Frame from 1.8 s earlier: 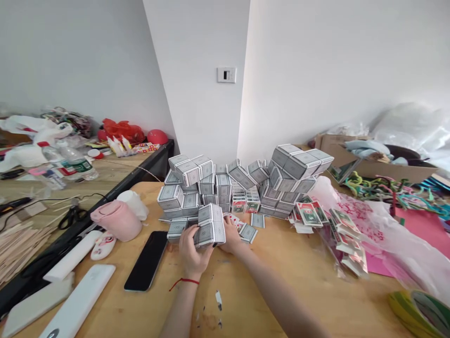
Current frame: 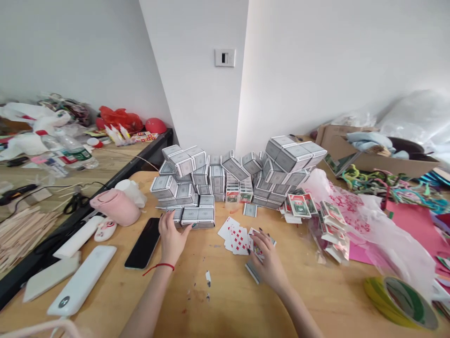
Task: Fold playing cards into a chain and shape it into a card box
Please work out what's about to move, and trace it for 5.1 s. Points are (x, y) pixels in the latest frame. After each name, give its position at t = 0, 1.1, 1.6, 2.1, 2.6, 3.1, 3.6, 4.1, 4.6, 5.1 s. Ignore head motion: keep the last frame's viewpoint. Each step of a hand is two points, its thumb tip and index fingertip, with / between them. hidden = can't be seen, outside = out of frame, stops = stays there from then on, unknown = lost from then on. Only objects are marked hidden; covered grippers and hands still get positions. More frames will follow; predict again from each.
folded grey-backed cards: (254, 270) (251, 230) (246, 223) (246, 223) (246, 223) (246, 223) (246, 223) (250, 226) (248, 218) (244, 221)
left hand: (191, 223)/(176, 211) (236, 246)/(235, 229) (239, 250)/(235, 227) (241, 245)/(235, 221) (238, 247)/(237, 225) (241, 251)/(236, 224) (238, 248)/(237, 229) (231, 240)/(232, 240) stops
right hand: (253, 251)/(249, 237) (256, 241)/(258, 229) (253, 239)/(252, 234) (255, 235)/(255, 236) (260, 235)/(259, 237) (254, 236)/(255, 236) (262, 235)/(262, 237) (250, 236)/(250, 233) (250, 224)/(251, 214) (245, 227)/(242, 218)

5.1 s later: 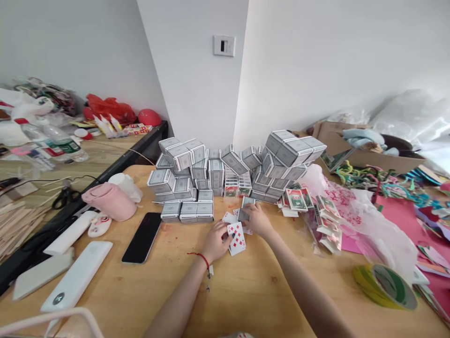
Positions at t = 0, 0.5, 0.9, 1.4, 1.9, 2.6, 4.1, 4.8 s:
pile of loose playing cards: (236, 237) (236, 237) (236, 237) (236, 237) (235, 235) (234, 231) (241, 232) (234, 226)
folded grey-backed cards: (243, 215) hidden hidden hidden (259, 205) (263, 207) stops
face playing card: hidden (241, 218) (241, 218) (241, 218) (241, 218) (245, 219) (242, 228) (234, 217)
left hand: (232, 236)/(235, 233) (233, 236)/(236, 233) (232, 236)/(235, 235) (232, 236)/(235, 234) (229, 232)/(226, 215) (225, 237)/(223, 222) (217, 217)/(228, 224) (234, 231)/(236, 226)
right hand: (244, 221)/(241, 212) (258, 207)/(251, 201) (248, 210)/(243, 203) (254, 210)/(246, 202) (267, 217)/(259, 206) (257, 218)/(252, 215) (247, 229)/(248, 229) (240, 229)/(239, 222)

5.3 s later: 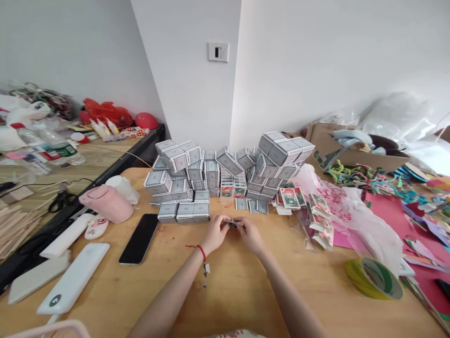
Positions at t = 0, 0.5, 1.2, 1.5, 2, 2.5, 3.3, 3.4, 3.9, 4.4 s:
pile of loose playing cards: (233, 223) (235, 223) (236, 217) (236, 221) (234, 220) (234, 223) (230, 229) (232, 229) (231, 230) (227, 234)
face playing card: hidden hidden hidden hidden (234, 220) (235, 220) (228, 213) stops
left hand: (228, 225)/(231, 221) (228, 224)/(229, 226) (227, 216)/(229, 212) (225, 217)/(228, 215) (228, 228)/(233, 221) (234, 227)/(237, 223) (221, 215)/(223, 211) stops
right hand: (238, 225)/(234, 222) (238, 227)/(234, 225) (242, 220)/(237, 220) (238, 225)/(237, 221) (243, 217)/(242, 213) (243, 215)/(241, 214) (231, 226)/(231, 216) (231, 226)/(232, 216) (231, 224)/(229, 219) (230, 226)/(232, 217)

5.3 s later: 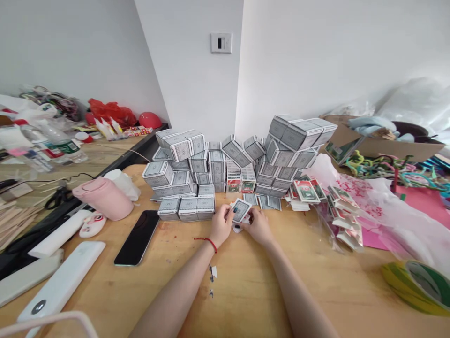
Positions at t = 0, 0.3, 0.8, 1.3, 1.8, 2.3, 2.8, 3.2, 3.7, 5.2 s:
red number playing card: (245, 219) (245, 215) (243, 210) (245, 218) (247, 218) (250, 217) (251, 211) (251, 209) (236, 207) (234, 209)
left hand: (234, 211)/(233, 214) (232, 211)/(232, 210) (240, 218)/(237, 221) (238, 218)/(239, 214) (235, 213)/(232, 211) (233, 213)/(237, 212) (235, 213)/(236, 206) (233, 211)/(232, 200) (235, 214)/(234, 201) (235, 214)/(236, 203)
right hand: (240, 224)/(245, 217) (248, 216)/(247, 219) (248, 215)/(243, 212) (246, 215)/(246, 218) (246, 215)/(247, 217) (245, 217)/(248, 214) (245, 214)/(248, 213) (247, 214)/(248, 204) (248, 214)/(251, 200) (248, 214)/(246, 212)

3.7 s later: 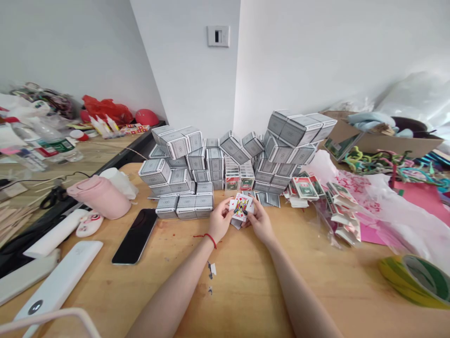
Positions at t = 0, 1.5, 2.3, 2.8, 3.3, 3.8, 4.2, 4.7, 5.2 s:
face playing card: (242, 207) (241, 210) (241, 211) (244, 211) (244, 212) (245, 214) (245, 216) (243, 218) (241, 220)
red number playing card: (234, 205) (233, 206) (233, 208) (236, 209) (237, 211) (239, 212) (253, 214) (252, 215) (249, 217)
left hand: (234, 211)/(232, 199) (233, 211)/(234, 201) (233, 210)/(235, 209) (235, 212)/(238, 211) (236, 213)/(239, 211) (236, 213)/(239, 211) (240, 217)/(243, 214) (241, 217)/(237, 218) (235, 213)/(232, 222)
right hand: (246, 211)/(249, 197) (246, 211)/(244, 209) (245, 212)/(244, 208) (247, 212)/(246, 210) (249, 215)/(247, 211) (250, 216)/(248, 214) (249, 217)/(247, 216) (246, 219)/(246, 219) (242, 221)/(244, 222)

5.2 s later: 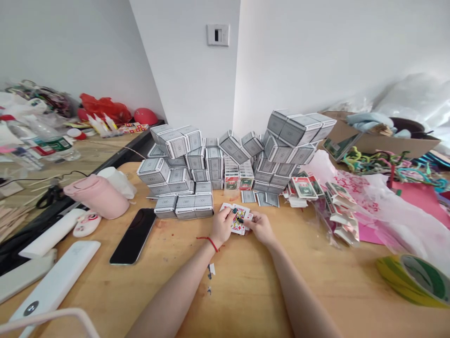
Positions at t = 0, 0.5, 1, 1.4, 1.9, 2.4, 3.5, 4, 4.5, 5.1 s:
face playing card: (240, 220) (238, 217) (236, 216) (236, 214) (240, 215) (241, 216) (238, 211) (239, 214) (237, 211) (240, 216)
red number playing card: (248, 217) (247, 215) (245, 215) (244, 213) (244, 214) (244, 215) (244, 208) (246, 210) (244, 209) (245, 214)
left hand: (234, 213)/(231, 222) (235, 212)/(231, 225) (232, 212)/(231, 221) (231, 211)/(231, 219) (238, 218)/(237, 225) (240, 219)/(238, 226) (232, 212)/(231, 220) (234, 214)/(233, 222) (231, 211)/(231, 219) (238, 219)/(243, 210)
right hand: (241, 220)/(243, 222) (242, 215)/(240, 216) (244, 213)/(243, 215) (245, 212)/(243, 213) (248, 214)/(246, 212) (249, 212)/(248, 212) (248, 215)/(242, 210) (248, 213)/(246, 216) (248, 211)/(242, 214) (244, 217)/(246, 220)

